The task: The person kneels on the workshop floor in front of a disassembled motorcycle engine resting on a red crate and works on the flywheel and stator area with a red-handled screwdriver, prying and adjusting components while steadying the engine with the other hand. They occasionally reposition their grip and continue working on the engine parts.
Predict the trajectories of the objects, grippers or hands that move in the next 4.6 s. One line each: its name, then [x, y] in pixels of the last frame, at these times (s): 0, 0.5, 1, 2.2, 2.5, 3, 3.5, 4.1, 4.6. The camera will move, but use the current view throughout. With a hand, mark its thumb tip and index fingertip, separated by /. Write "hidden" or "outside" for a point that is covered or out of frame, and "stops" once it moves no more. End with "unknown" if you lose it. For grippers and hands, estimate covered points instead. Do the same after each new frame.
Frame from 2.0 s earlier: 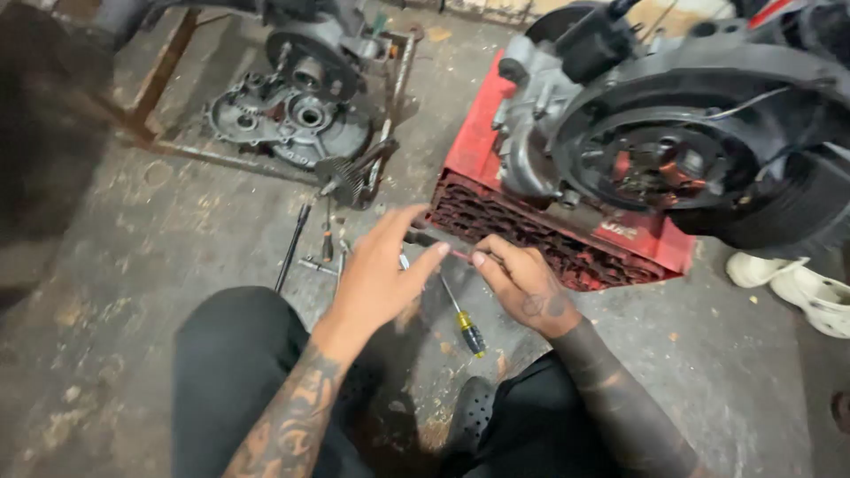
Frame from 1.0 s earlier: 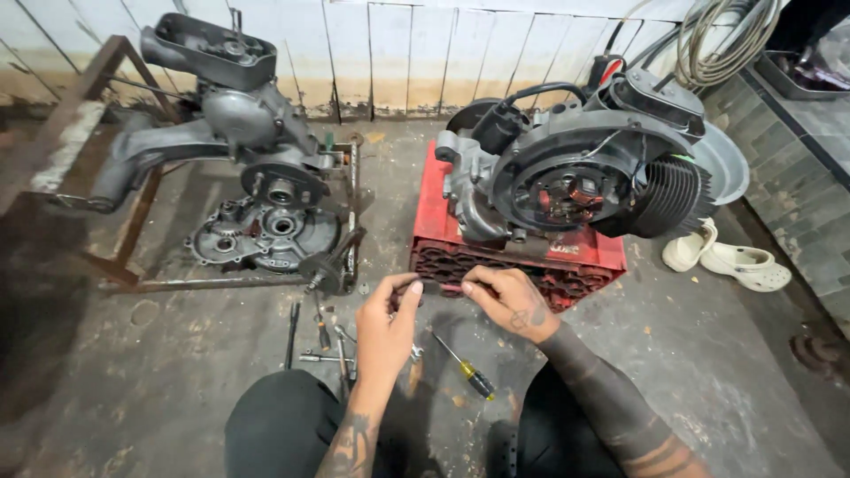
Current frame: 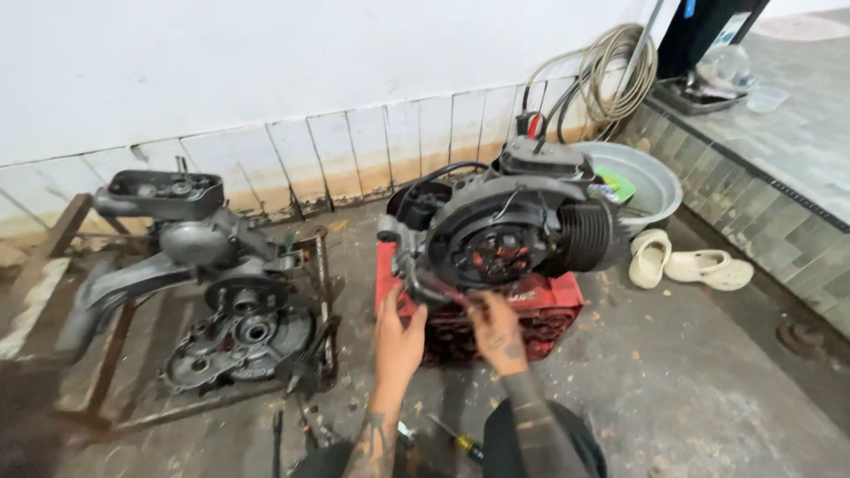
thin red-handled tool: [452, 293] [450, 295] [449, 293] [450, 303] [436, 313] [449, 298] [455, 301] [451, 299] [465, 298]
left hand: [426, 307]/[402, 283] [428, 308]/[409, 282] [417, 326]/[401, 295] [402, 326]/[390, 296] [397, 322]/[392, 295] [411, 328]/[411, 296] [418, 331]/[418, 298] stops
right hand: [471, 308]/[471, 296] [471, 309]/[467, 299] [466, 313]/[465, 306] [472, 315]/[466, 304] [459, 321]/[456, 311] [469, 312]/[470, 302] [476, 314]/[478, 305] [471, 311]/[475, 302] [488, 313]/[490, 308]

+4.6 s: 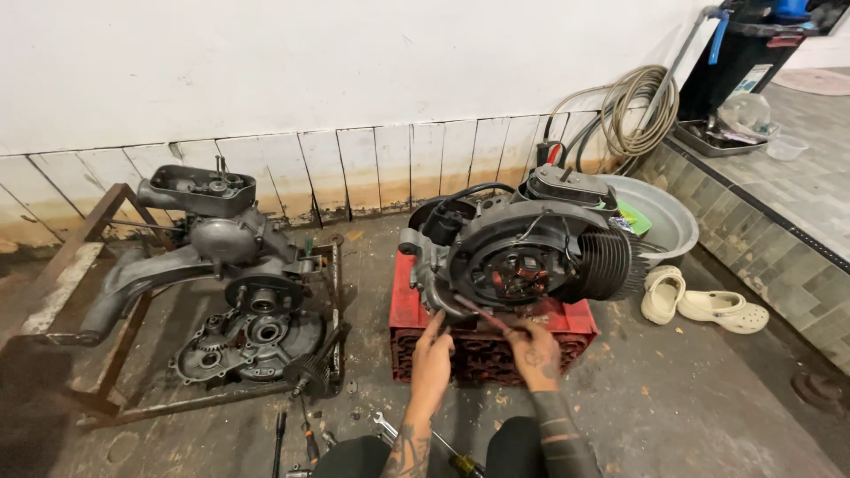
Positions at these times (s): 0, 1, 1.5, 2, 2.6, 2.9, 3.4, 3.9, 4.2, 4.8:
thin red-handled tool: [489, 316] [498, 325] [501, 323] [501, 324] [488, 324] [495, 319] [486, 315] [481, 318] [477, 310] [470, 300]
left hand: [447, 345]/[444, 314] [449, 348]/[448, 312] [450, 349]/[449, 313] [453, 348]/[449, 314] [454, 350]/[449, 316] [454, 348]/[450, 315] [455, 347]/[450, 315] [456, 346]/[454, 319] [457, 347]/[455, 321] [456, 348]/[465, 331]
right hand: [511, 333]/[513, 328] [517, 344]/[512, 337] [523, 342]/[516, 341] [518, 339]/[519, 337] [506, 338]/[504, 336] [515, 334]/[516, 329] [507, 331]/[512, 325] [500, 333]/[501, 326] [496, 327]/[499, 318] [488, 319]/[489, 307]

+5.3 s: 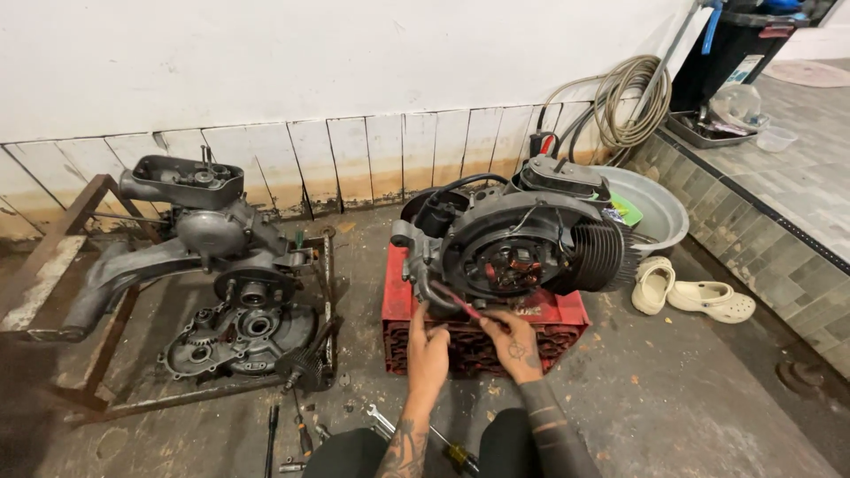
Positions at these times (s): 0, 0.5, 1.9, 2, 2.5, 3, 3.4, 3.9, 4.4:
thin red-handled tool: [465, 307] [472, 314] [491, 313] [482, 316] [473, 317] [467, 314] [474, 311] [466, 310] [453, 302]
left hand: [440, 336]/[427, 304] [443, 336]/[428, 302] [446, 332]/[432, 305] [447, 332]/[432, 306] [445, 338]/[428, 302] [436, 331]/[398, 307] [429, 334]/[396, 309] [432, 333]/[393, 308] [445, 335]/[420, 299]
right hand: [484, 323]/[485, 314] [493, 328]/[490, 323] [514, 324]/[508, 326] [505, 330]/[497, 332] [495, 331]/[490, 328] [489, 328]/[486, 324] [495, 326]/[492, 321] [483, 322]/[483, 315] [470, 326]/[466, 305]

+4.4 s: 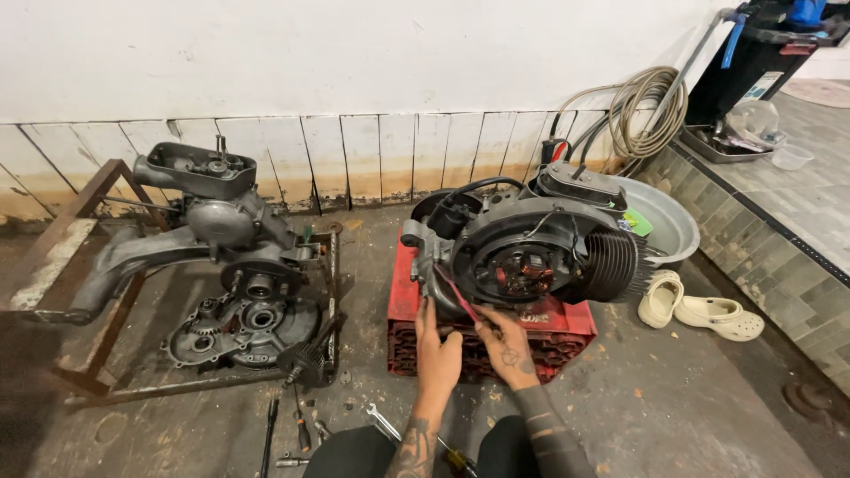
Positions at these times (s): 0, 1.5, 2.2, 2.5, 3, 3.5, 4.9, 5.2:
thin red-handled tool: [464, 304] [458, 292] [455, 291] [452, 281] [479, 310] [475, 308] [484, 316] [482, 318]
left hand: [454, 336]/[431, 299] [453, 334]/[430, 299] [440, 329]/[435, 299] [429, 328]/[430, 300] [441, 330]/[436, 302] [444, 332]/[434, 300] [455, 347]/[431, 300] [455, 347]/[433, 298]
right hand: [480, 328]/[477, 308] [469, 324]/[468, 300] [461, 328]/[461, 300] [454, 306]/[455, 279] [506, 340]/[495, 318] [495, 334]/[486, 313] [505, 335]/[503, 328] [506, 335]/[501, 331]

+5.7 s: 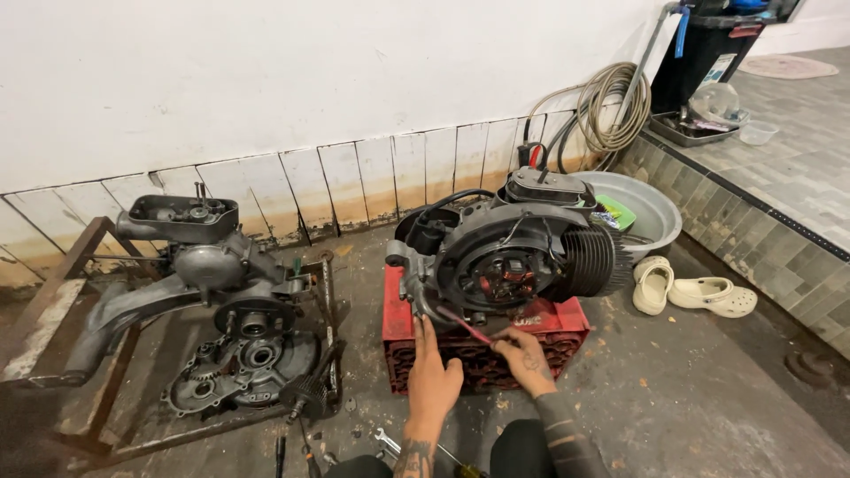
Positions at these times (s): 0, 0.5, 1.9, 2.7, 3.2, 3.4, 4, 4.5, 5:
thin red-handled tool: [474, 331] [471, 330] [459, 312] [481, 326] [490, 331] [479, 334] [492, 337] [494, 331] [486, 327]
right hand: [497, 346]/[493, 342] [493, 344]/[491, 337] [479, 332]/[479, 321] [504, 340]/[504, 334] [515, 345]/[512, 344] [507, 348]/[503, 346] [520, 345]/[517, 347] [515, 341]/[518, 340] [507, 340]/[510, 337]

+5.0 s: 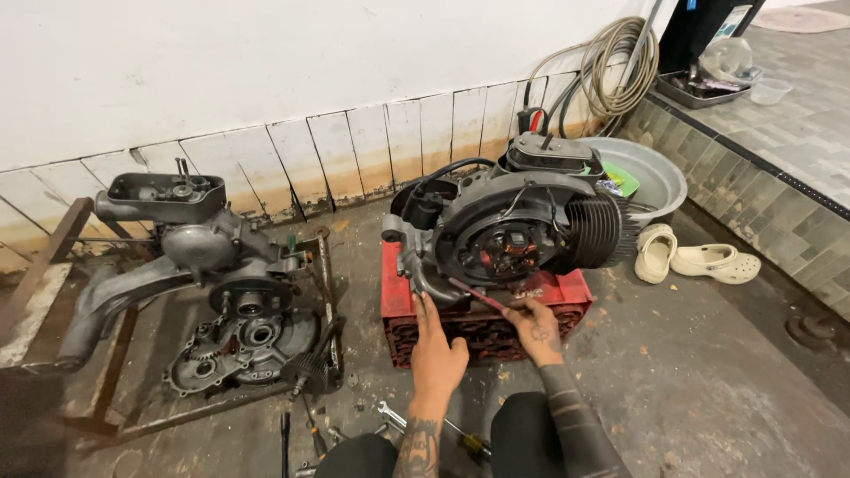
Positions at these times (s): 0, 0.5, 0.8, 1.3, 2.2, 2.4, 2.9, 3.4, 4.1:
thin red-handled tool: [486, 299] [483, 295] [484, 296] [477, 294] [464, 293] [452, 292] [467, 301] [483, 300] [487, 303]
right hand: [508, 312]/[510, 309] [505, 308]/[509, 306] [506, 309]/[512, 307] [498, 307]/[507, 304] [486, 307]/[490, 302] [472, 304]/[477, 298] [490, 311]/[493, 310] [505, 312]/[513, 308] [513, 315]/[515, 314]

